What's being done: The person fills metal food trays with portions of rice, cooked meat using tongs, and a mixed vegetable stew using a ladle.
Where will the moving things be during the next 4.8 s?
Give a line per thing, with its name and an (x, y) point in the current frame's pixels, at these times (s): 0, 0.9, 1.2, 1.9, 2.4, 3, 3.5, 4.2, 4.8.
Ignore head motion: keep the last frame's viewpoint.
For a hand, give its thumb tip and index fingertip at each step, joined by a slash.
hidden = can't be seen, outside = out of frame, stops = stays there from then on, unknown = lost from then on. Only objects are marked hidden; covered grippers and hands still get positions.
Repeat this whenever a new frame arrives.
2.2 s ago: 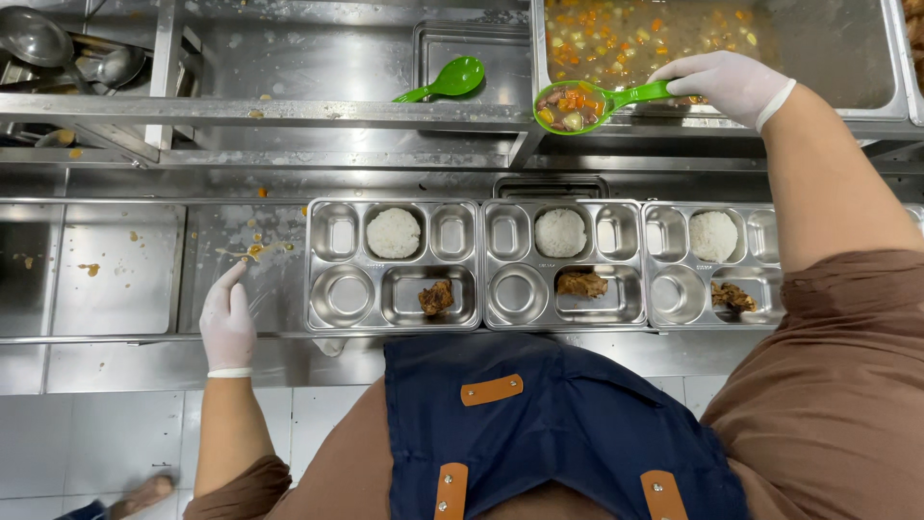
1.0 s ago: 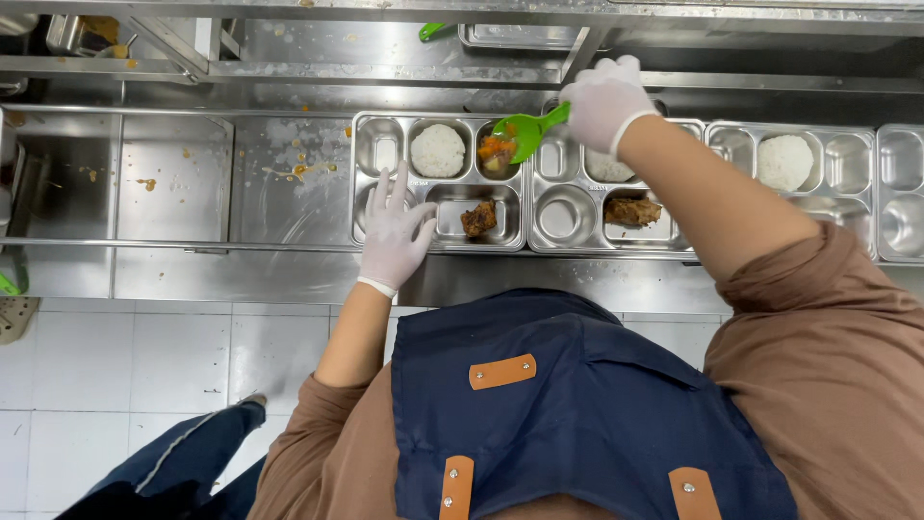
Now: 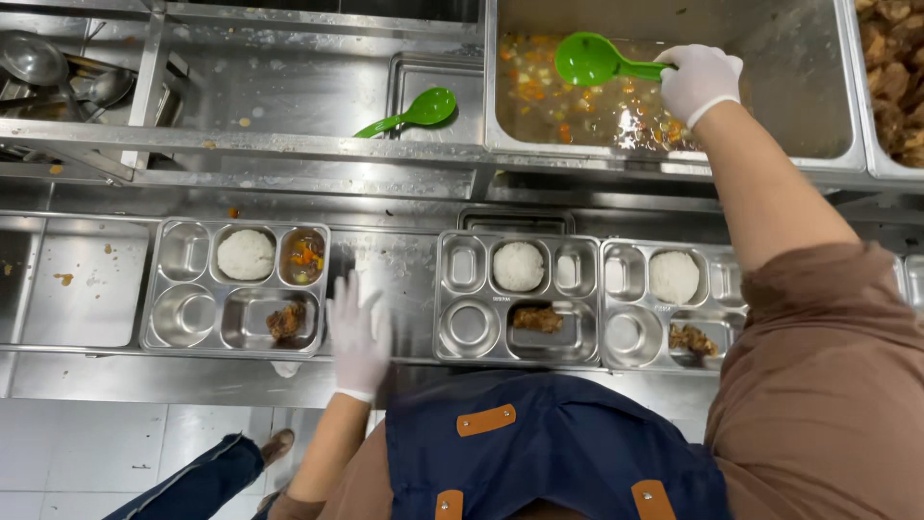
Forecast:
green plastic ladle: (606, 62) (548, 139) (553, 130) (620, 125) (614, 267) (571, 256) (671, 101) (592, 104) (545, 135)
steel compartment meal tray: (237, 287) (237, 287) (237, 287) (237, 287) (237, 287) (237, 287) (137, 285) hidden hidden
steel compartment meal tray: (517, 299) (517, 299) (517, 299) (517, 299) (515, 300) (466, 298) (276, 290) (144, 286) (144, 286)
left hand: (385, 311)/(381, 294) (413, 329)/(414, 306) (416, 328)/(416, 303) (415, 326)/(419, 302) (451, 356)/(453, 342) (394, 353)/(394, 340) (197, 340)/(213, 332) (419, 241)/(411, 206) (603, 324)/(609, 316)
right hand: (678, 71)/(648, 76) (600, 116)/(585, 129) (609, 119)/(594, 113) (697, 131)/(673, 130) (682, 274)/(660, 263) (623, 270)/(609, 258) (747, 125)/(721, 122) (641, 92)/(624, 101) (593, 116)/(581, 136)

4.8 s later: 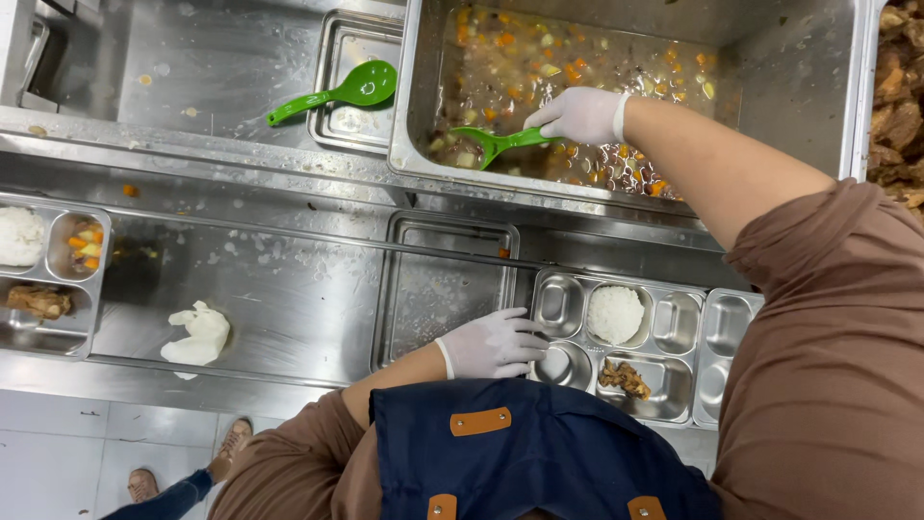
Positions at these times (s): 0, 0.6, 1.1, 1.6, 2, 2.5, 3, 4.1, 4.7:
green plastic ladle: (494, 143) (498, 137) (545, 146) (590, 282) (557, 298) (635, 336) (892, 356) (633, 66) (494, 113)
steel compartment meal tray: (615, 347) (568, 345) (474, 333) (453, 329) (449, 330) (402, 323) (235, 309) (172, 298) (172, 298)
steel compartment meal tray: (728, 354) (728, 354) (728, 354) (728, 354) (728, 354) (728, 354) (728, 354) (442, 330) (445, 327)
steel compartment meal tray: (920, 375) (920, 375) (920, 375) (920, 375) (920, 375) (920, 375) outside (625, 347) (625, 347)
left hand: (532, 367)/(543, 356) (477, 368)/(488, 357) (387, 355)/(394, 349) (380, 355)/(388, 335) (491, 393)/(498, 370) (498, 381)/(489, 364) (356, 344)/(339, 345) (332, 339)/(347, 325) (337, 340)/(350, 330)
right hand: (551, 127)/(536, 149) (570, 124)/(545, 126) (636, 165)/(603, 163) (659, 297)/(642, 280) (600, 327)/(601, 318) (675, 389)/(669, 366) (912, 404)/(919, 383) (681, 71)/(669, 73) (537, 109)/(527, 109)

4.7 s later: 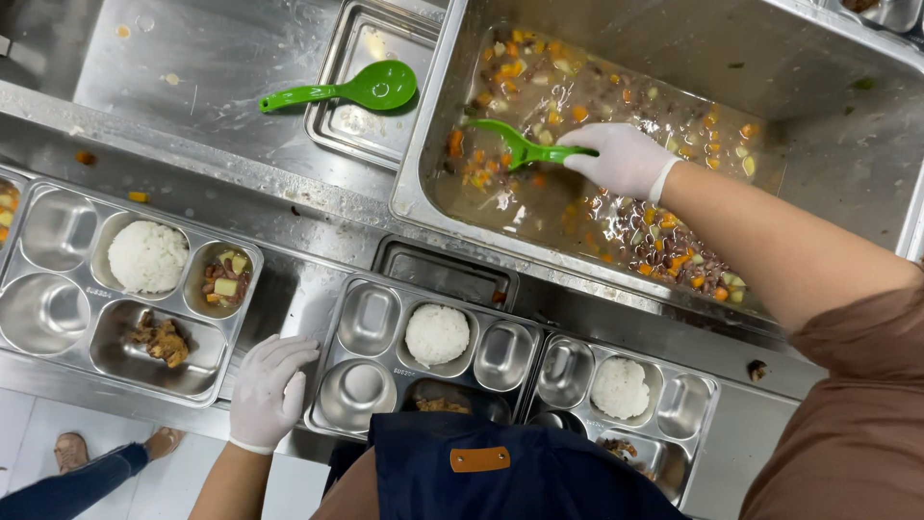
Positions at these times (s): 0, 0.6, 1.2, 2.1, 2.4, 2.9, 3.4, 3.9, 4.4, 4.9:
green plastic ladle: (520, 147) (519, 188) (560, 189) (537, 362) (520, 359) (625, 215) (633, 134) (526, 186) (517, 184) (524, 198)
steel compartment meal tray: (424, 368) (424, 368) (424, 368) (425, 364) (408, 352) (325, 340) (325, 363) (329, 365) (333, 344) (330, 345)
left hand: (302, 370)/(319, 357) (300, 369)/(319, 357) (293, 366)/(317, 354) (383, 417)/(388, 402) (392, 413)/(392, 398) (304, 386)/(307, 380) (295, 393)/(302, 388) (293, 394)/(301, 387) (310, 375)/(311, 372) (301, 375)/(311, 374)
right hand: (568, 155)/(555, 150) (578, 203)/(563, 197) (625, 213)/(613, 192) (584, 390)/(576, 373) (577, 402)/(576, 399) (685, 274)/(683, 247) (687, 159)/(678, 143) (563, 201)/(551, 182) (583, 205)/(570, 185) (593, 219)/(576, 195)

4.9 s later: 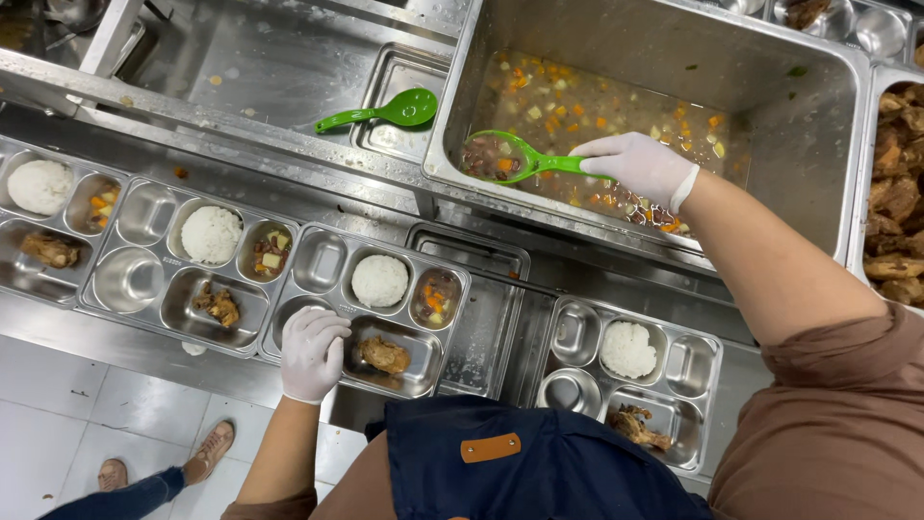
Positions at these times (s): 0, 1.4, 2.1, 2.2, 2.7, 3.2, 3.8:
green plastic ladle: (525, 160) (644, 98) (524, 177) (534, 180) (516, 166) (593, 161) (729, 383)
steel compartment meal tray: (367, 312) (366, 312) (365, 309) (365, 309) (365, 309) (362, 312) (371, 334)
left hand: (342, 335)/(350, 336) (334, 342)/(347, 343) (334, 342)/(348, 343) (334, 342)/(347, 342) (333, 340)/(346, 342) (331, 339)/(347, 339) (521, 434)/(533, 414)
right hand: (581, 169)/(568, 157) (698, 106)/(692, 107) (569, 171)/(557, 173) (570, 171)/(556, 176) (577, 158)/(561, 170) (656, 182)/(643, 162) (778, 429)/(766, 409)

